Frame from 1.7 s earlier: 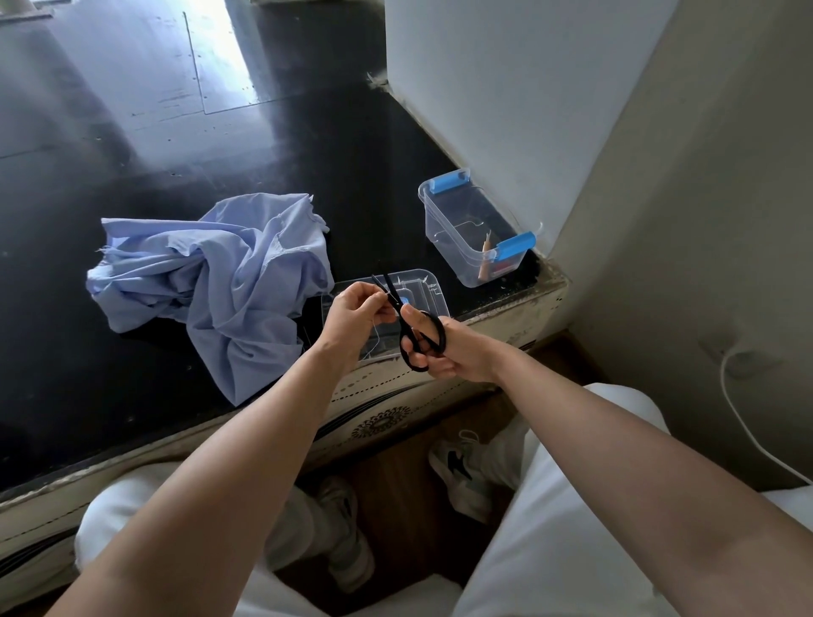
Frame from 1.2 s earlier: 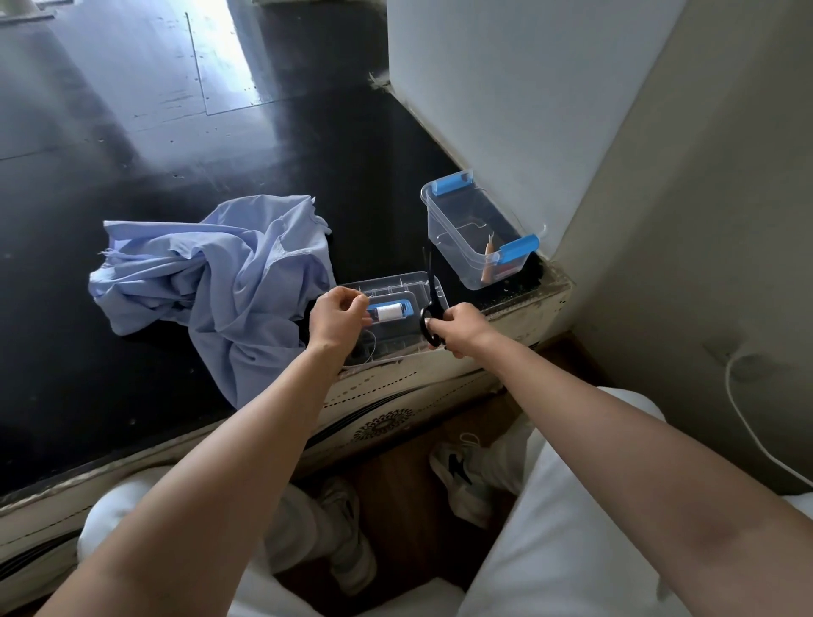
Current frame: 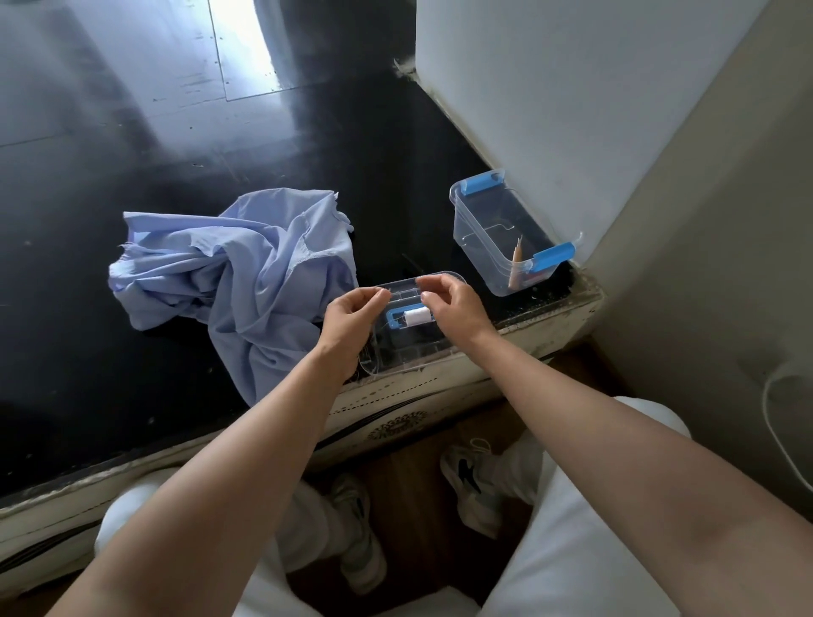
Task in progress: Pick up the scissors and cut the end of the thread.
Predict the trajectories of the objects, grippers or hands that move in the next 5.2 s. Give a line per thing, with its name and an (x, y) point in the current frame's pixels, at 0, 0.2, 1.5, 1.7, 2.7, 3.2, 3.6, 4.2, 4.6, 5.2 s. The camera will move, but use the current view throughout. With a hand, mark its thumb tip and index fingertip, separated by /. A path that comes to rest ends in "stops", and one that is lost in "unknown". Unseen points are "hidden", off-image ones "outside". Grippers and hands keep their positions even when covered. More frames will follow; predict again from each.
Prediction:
needle with white thread: (375, 337) (380, 310) (395, 354) (400, 357) (404, 351) (405, 357) (404, 347) (403, 346) (401, 343) (395, 348)
left hand: (389, 292)/(392, 295) (391, 292)/(398, 292) (391, 362)/(384, 353) (400, 367)/(398, 362) (399, 345)/(380, 342) (406, 360)/(388, 358) (394, 347)/(376, 352) (379, 353)/(375, 346) (374, 339)/(376, 339) (342, 323)/(347, 322)
right hand: (427, 292)/(419, 282) (400, 296)/(372, 293) (398, 348)/(399, 347) (401, 354)/(401, 353) (405, 348)/(410, 349) (406, 347)/(407, 350) (415, 334)/(415, 339) (419, 338)/(419, 340) (417, 342)/(418, 344) (410, 346)/(411, 348)

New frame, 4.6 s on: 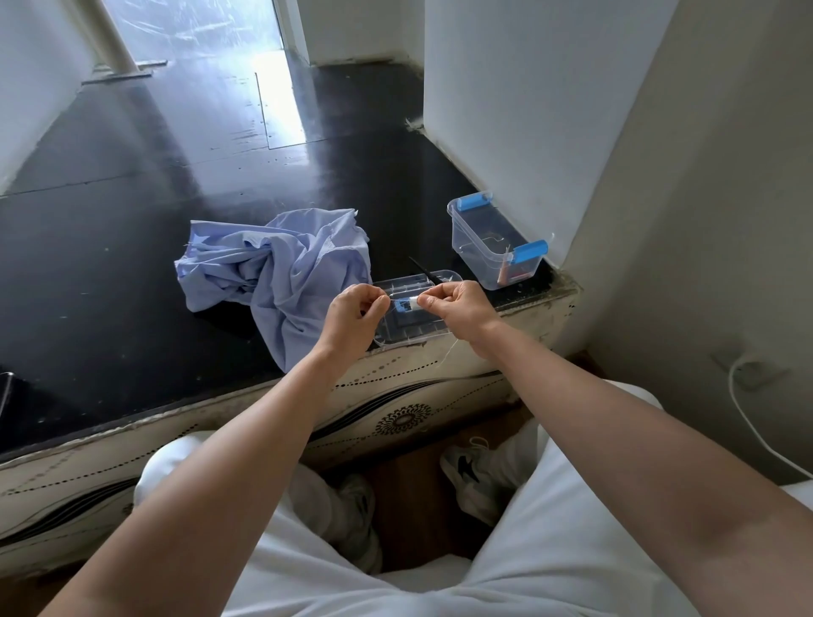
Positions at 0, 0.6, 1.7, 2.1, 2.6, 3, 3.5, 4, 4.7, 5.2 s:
needle with white thread: (405, 300) (401, 307) (414, 326) (408, 327) (380, 312) (417, 308) (391, 313) (419, 328) (420, 305) (411, 296)
left hand: (385, 295)/(386, 298) (361, 285)/(364, 288) (408, 306)/(411, 309) (411, 300)/(415, 296) (317, 315)/(325, 318) (423, 312)/(428, 322) (320, 315)/(330, 320) (383, 301)/(381, 278) (390, 305)/(403, 319) (398, 339)/(403, 350)
right hand: (418, 298)/(419, 301) (412, 302)/(414, 306) (416, 289)/(417, 292) (408, 295)/(412, 299) (427, 295)/(429, 298) (414, 300)/(419, 306) (436, 307)/(439, 307) (432, 312)/(436, 314) (440, 291)/(445, 295) (424, 284)/(419, 289)

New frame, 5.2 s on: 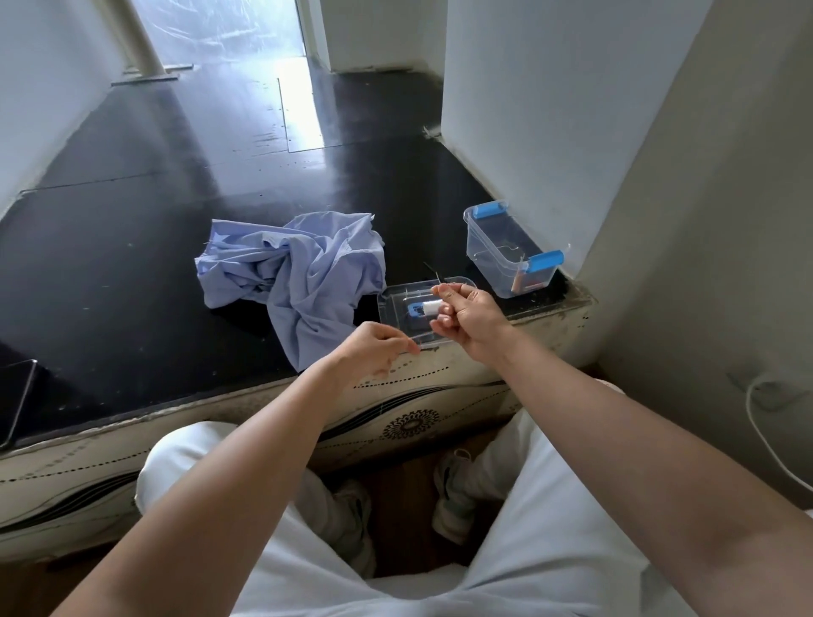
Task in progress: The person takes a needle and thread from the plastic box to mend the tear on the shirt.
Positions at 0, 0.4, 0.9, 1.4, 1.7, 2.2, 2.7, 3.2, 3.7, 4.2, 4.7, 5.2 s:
needle with white thread: (426, 300) (391, 299) (346, 297) (299, 296) (353, 338) (374, 320) (374, 190) (404, 254) (445, 225) (468, 222) (423, 217) (392, 230)
light blue shirt: (302, 271) (294, 257) (285, 247) (258, 258) (262, 262) (295, 239) (305, 158) (317, 238) (352, 334) (372, 406) (356, 400) (350, 346)
left hand: (411, 343)/(416, 354) (300, 314)/(291, 305) (305, 293)/(309, 291) (279, 305)/(278, 282) (294, 313)/(302, 275) (317, 280)/(308, 262) (329, 227)/(318, 236) (346, 270)/(342, 279) (328, 274)/(352, 263) (320, 269)/(327, 263) (321, 268)/(328, 271) (331, 239)/(333, 251)
right hand: (439, 289)/(434, 294) (404, 288)/(390, 296) (353, 273)/(355, 242) (308, 297)/(316, 307) (289, 309)/(308, 313) (339, 261)/(352, 276) (349, 202)/(356, 218) (390, 282)/(389, 274) (414, 241)/(423, 266) (437, 235)/(434, 267) (398, 233)/(393, 259) (369, 245)/(375, 264)

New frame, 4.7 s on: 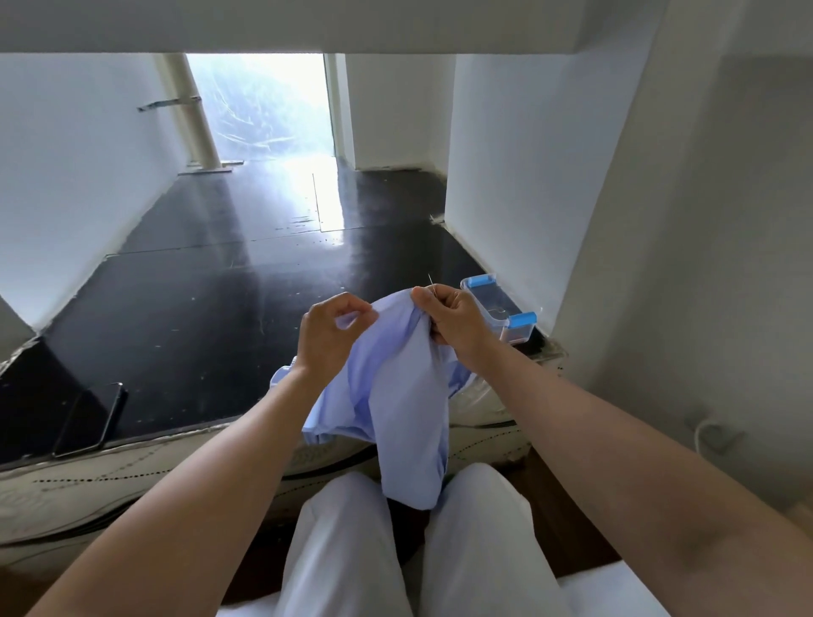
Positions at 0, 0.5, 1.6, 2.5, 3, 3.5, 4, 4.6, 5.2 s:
black scissors: (464, 352) (464, 352) (464, 352) (415, 323) (408, 307) stops
needle with white thread: (431, 281) (409, 290) hidden hidden hidden hidden hidden (464, 370) (438, 381)
light blue shirt: (390, 382) (382, 373) (396, 390) (370, 361) (366, 360) (374, 356) (409, 363) (443, 482) (418, 454)
clear plastic lid: (439, 353) (439, 353) (478, 370) (429, 346) (414, 323) stops
white thread spool: (439, 352) (439, 352) (439, 352) (448, 328) (437, 311) stops
left hand: (366, 310)/(370, 312) (368, 295)/(368, 303) (383, 328)/(393, 335) (318, 307)/(331, 316) (317, 305)/(326, 317) (362, 288)/(354, 307) (418, 256)/(429, 267) (436, 390)/(435, 405) (375, 363)/(402, 365)
right hand: (415, 290)/(412, 306) (394, 299)/(396, 313) (477, 390)/(480, 397) (440, 366)/(439, 367) (427, 356)/(424, 353) (402, 299)/(395, 308) (461, 264)/(438, 284) (438, 381)/(449, 404) (405, 406)/(426, 399)

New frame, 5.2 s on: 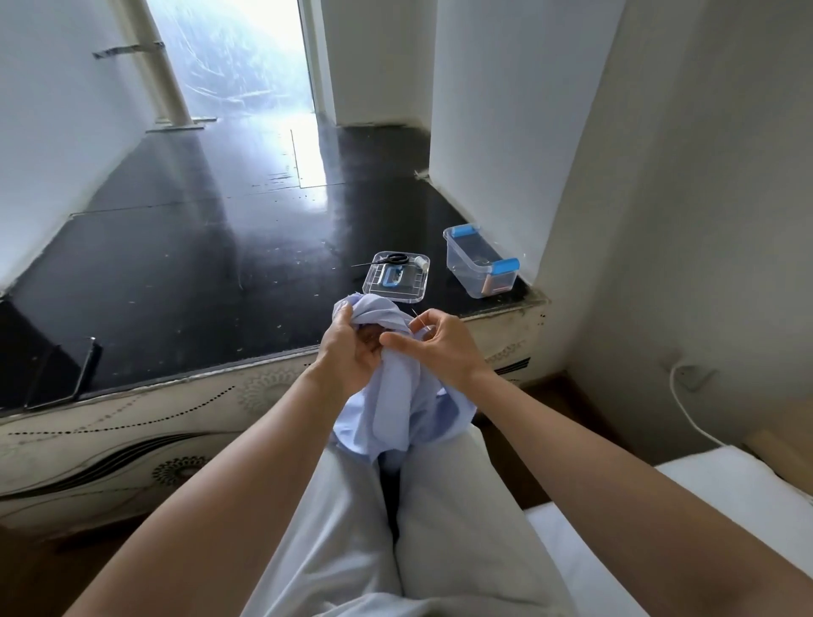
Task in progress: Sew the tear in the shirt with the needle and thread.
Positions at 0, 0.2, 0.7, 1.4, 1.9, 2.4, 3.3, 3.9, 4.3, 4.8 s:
needle with white thread: (415, 314) (430, 319) (434, 315) (440, 309) hidden hidden (470, 413) (473, 396) (475, 384) (456, 319)
light blue shirt: (396, 388) (395, 382) (391, 338) (379, 437) (383, 449) (381, 446) (391, 462) (388, 443) stops
left hand: (352, 301)/(379, 302) (345, 294)/(364, 289) (339, 232)/(350, 264) (355, 358)/(346, 385) (364, 376)/(333, 389) (414, 371)/(419, 343) (413, 391)/(408, 401) (392, 329)/(391, 342) (423, 338)/(433, 343) (426, 333)/(422, 336)
right hand: (381, 338)/(404, 335) (410, 338)/(417, 349) (454, 246)/(448, 263) (418, 337)/(425, 344) (420, 356)/(427, 360) (411, 358)/(417, 357) (432, 379)/(430, 384) (449, 414)/(452, 423) (435, 341)/(436, 351) (436, 332)/(439, 342)

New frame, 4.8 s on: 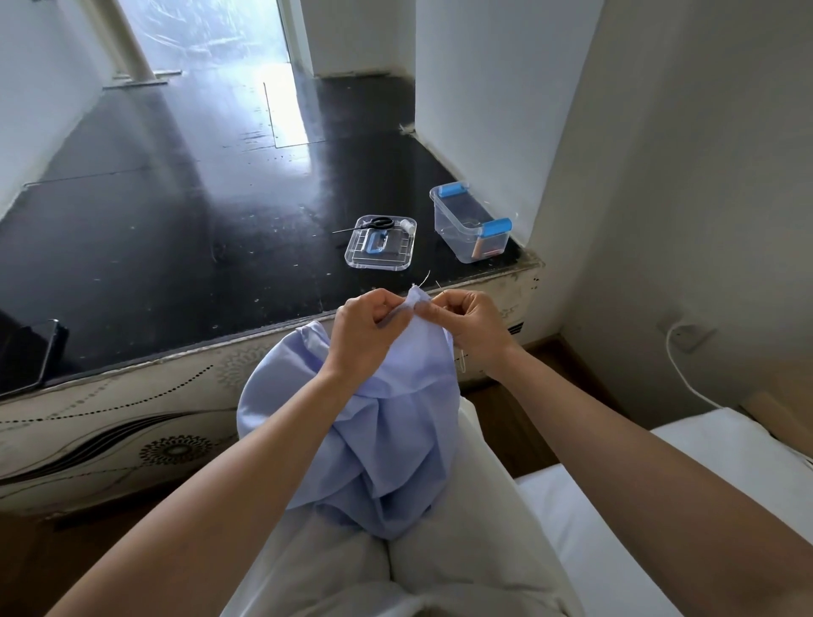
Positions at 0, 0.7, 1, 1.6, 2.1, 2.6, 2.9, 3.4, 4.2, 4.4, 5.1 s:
needle with white thread: (440, 289) (446, 271) (444, 275) (450, 280) (449, 280) (449, 282) (447, 283) (433, 306) stops
left hand: (408, 305)/(404, 309) (407, 297)/(411, 290) (410, 301)/(412, 294) (409, 302)/(408, 296) (414, 298)/(413, 291) (418, 296)/(416, 291) (417, 297)/(415, 285) (404, 287)/(406, 291) (405, 284)/(401, 286) (408, 283)/(403, 286) (418, 291)/(415, 296)
right hand: (418, 304)/(422, 315) (422, 290)/(424, 290) (425, 295)/(419, 292) (428, 296)/(423, 298) (429, 299)/(423, 300) (429, 299)/(423, 299) (429, 299)/(424, 300) (438, 301)/(432, 299) (432, 304)/(422, 297) (434, 304)/(424, 299) (432, 302)/(428, 306)

